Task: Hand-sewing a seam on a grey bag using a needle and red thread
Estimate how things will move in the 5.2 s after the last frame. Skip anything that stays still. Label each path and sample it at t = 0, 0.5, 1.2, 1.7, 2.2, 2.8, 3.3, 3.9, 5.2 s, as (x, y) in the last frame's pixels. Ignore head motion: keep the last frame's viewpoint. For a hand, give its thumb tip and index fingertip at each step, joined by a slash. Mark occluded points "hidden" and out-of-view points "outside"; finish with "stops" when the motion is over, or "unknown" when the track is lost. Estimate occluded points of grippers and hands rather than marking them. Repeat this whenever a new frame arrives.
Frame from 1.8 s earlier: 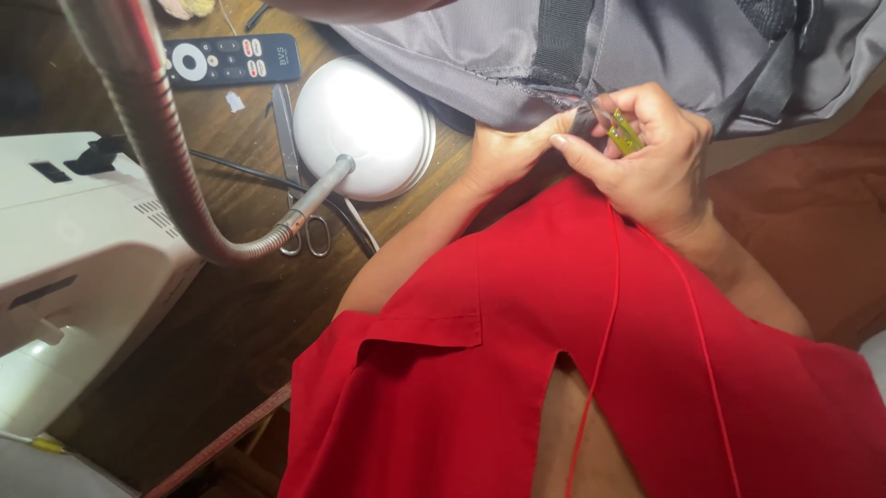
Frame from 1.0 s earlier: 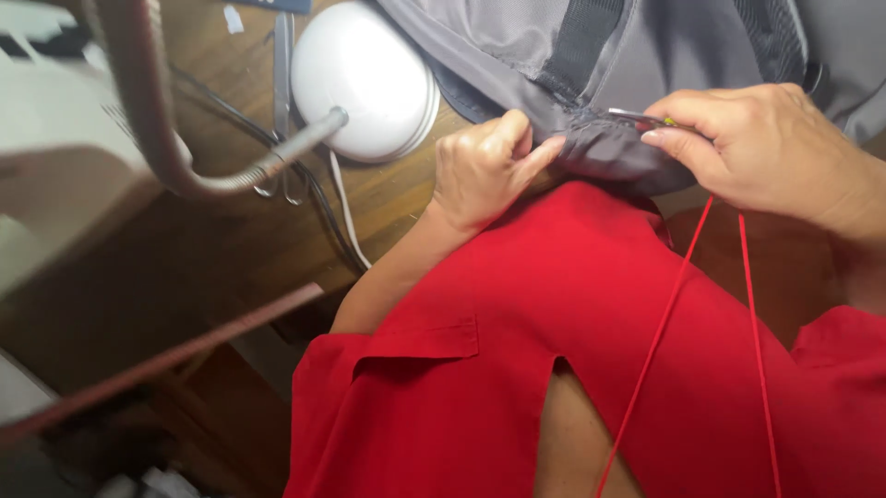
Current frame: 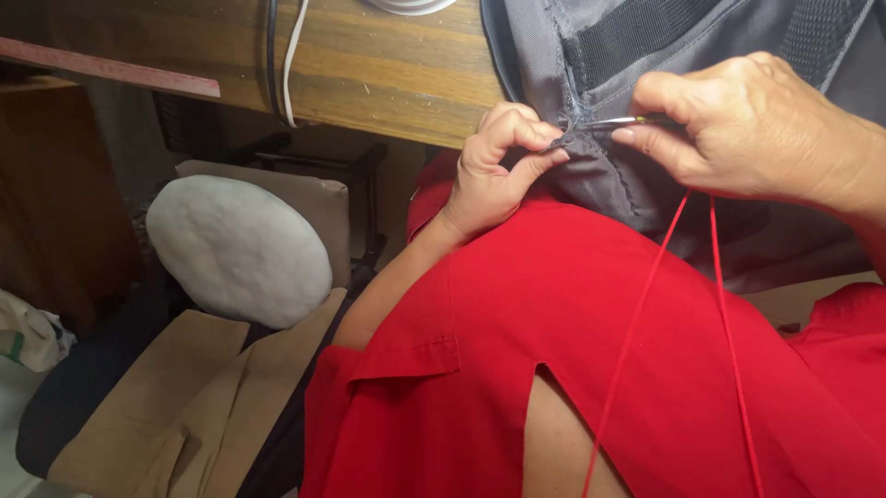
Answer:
grey fabric bag with dark straps: (706, 97) (711, 55) (713, 46) (726, 66) (727, 76) (726, 70) (722, 102) (723, 179) (748, 112)
yellow thread snips: (626, 120) (600, 124) (590, 126) (597, 128) (593, 129) (628, 122) (609, 120) hidden (679, 112)
left hand: (562, 153)/(543, 149) (558, 144)/(558, 152) (566, 142)/(560, 145) (561, 142)/(565, 124) (571, 139)/(577, 119) (559, 140)/(566, 151) (575, 141)/(570, 140) (565, 152)/(573, 156) (567, 132)/(560, 123)
right hand: (624, 137)/(657, 116) (606, 139)/(655, 120) (593, 112)/(639, 150) (592, 143)/(626, 131) (580, 138)/(616, 130) (651, 121)/(676, 134) (627, 114)/(671, 127) (584, 128)/(659, 118) (622, 114)/(639, 118)

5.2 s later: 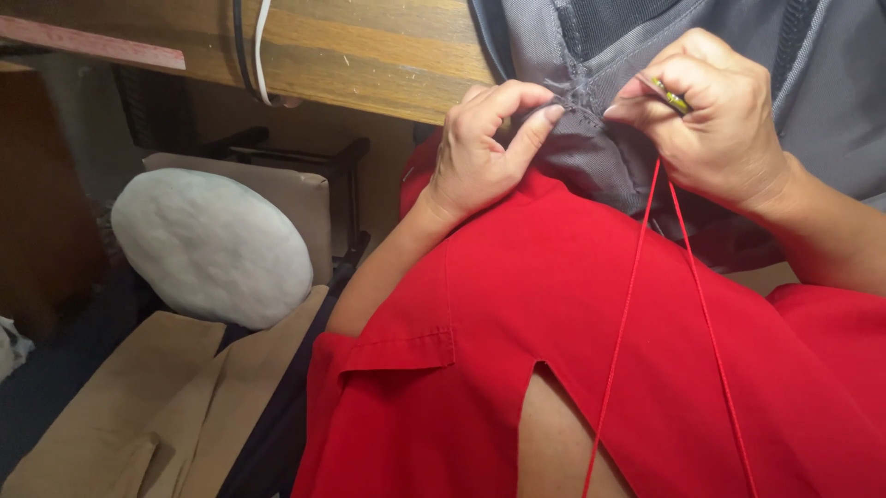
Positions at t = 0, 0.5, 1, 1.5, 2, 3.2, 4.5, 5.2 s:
grey fabric bag with dark straps: (734, 97) (728, 118) (688, 118) (710, 110) (697, 89) (743, 99) (751, 90) (734, 69)
yellow thread snips: (667, 95) (670, 108) (684, 124) (630, 143) (689, 156) (673, 101) (666, 111) (667, 129)
left hand: (556, 115)/(549, 107) (628, 131)/(591, 121) (598, 123)/(606, 130) (601, 125)/(606, 131) (371, 145)/(362, 172) (614, 121)/(576, 111) (575, 175)/(570, 190) (601, 128)/(593, 125)
right hand: (610, 99)/(627, 102) (605, 108)/(623, 113) (671, 142)/(694, 105) (616, 153)/(661, 153) (648, 178)/(684, 125) (630, 88)/(661, 77) (626, 101)/(649, 82) (642, 136)/(645, 112)

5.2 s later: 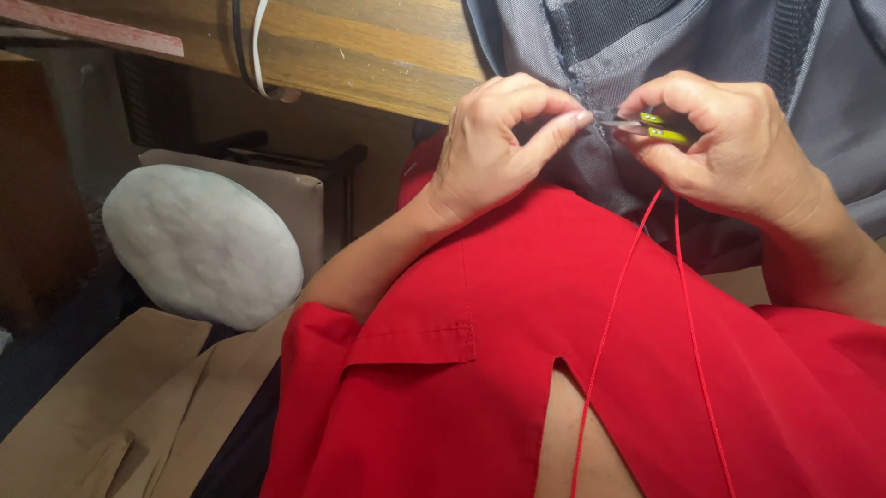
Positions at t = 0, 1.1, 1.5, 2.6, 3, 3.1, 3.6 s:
grey fabric bag with dark straps: (713, 69) (713, 67) (717, 68) (720, 60) (723, 56) (720, 55) (729, 59)
yellow thread snips: (651, 127) (639, 109) (623, 138) (577, 148) (595, 128) (583, 143) (606, 107)
left hand: (586, 118)/(579, 117) (536, 140)/(518, 101) (547, 123)/(556, 128) (531, 18)/outside (518, 13)/outside (512, 9)/outside (545, 86)/(539, 39)
right hand: (627, 133)/(630, 110) (616, 123)/(635, 80) (598, 121)/(597, 121) (571, 132)/(579, 123) (603, 124)/(590, 110) (585, 125)/(584, 114) (598, 105)/(596, 97)

